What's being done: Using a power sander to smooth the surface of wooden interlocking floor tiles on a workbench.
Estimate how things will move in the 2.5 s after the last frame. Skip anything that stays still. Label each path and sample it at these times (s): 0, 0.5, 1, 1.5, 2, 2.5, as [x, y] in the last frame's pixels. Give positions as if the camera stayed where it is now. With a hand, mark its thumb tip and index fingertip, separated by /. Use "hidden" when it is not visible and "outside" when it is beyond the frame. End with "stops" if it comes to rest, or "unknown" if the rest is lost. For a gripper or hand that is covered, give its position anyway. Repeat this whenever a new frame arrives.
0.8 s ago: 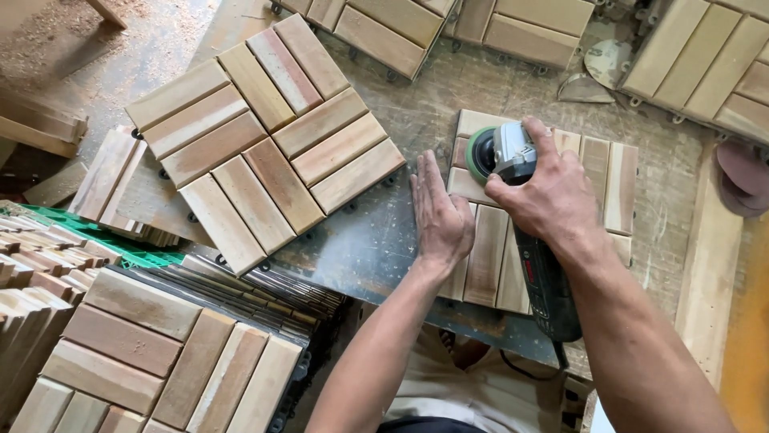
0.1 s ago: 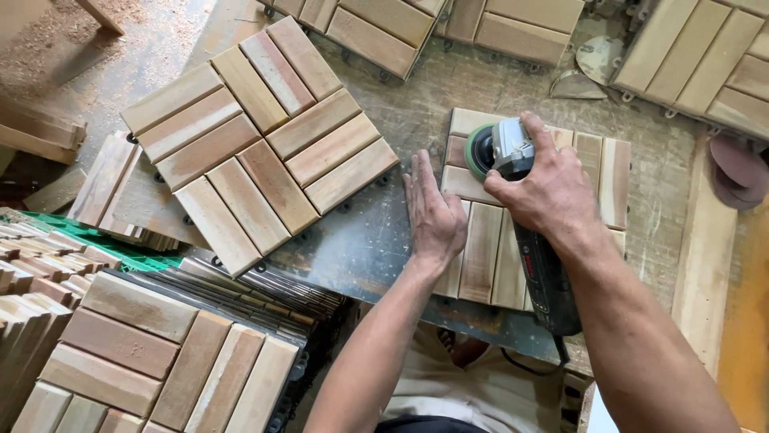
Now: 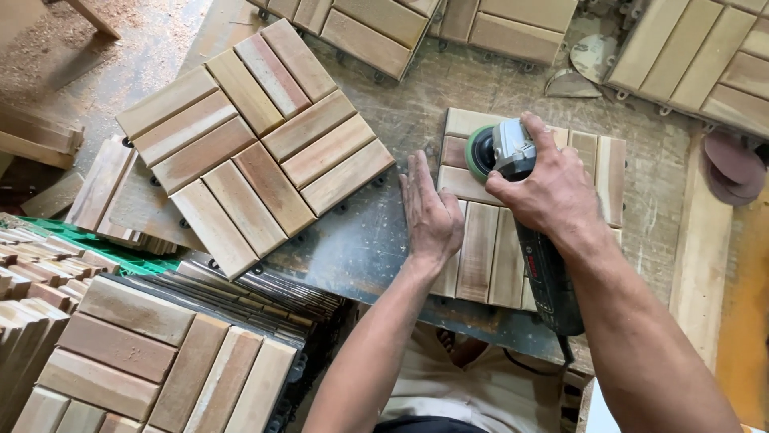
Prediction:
black power sander with green pad: [532, 226] [554, 222] [587, 224] [620, 235] [639, 241] [656, 257]
left hand: [445, 194]/[418, 151] [447, 192]/[424, 152] [448, 190]/[429, 153] [448, 191]/[431, 155] stops
right hand: [492, 178]/[524, 119] [516, 173]/[550, 115] [554, 173]/[594, 116] [582, 178]/[635, 129] [618, 188]/[661, 139] [634, 204]/[679, 156]

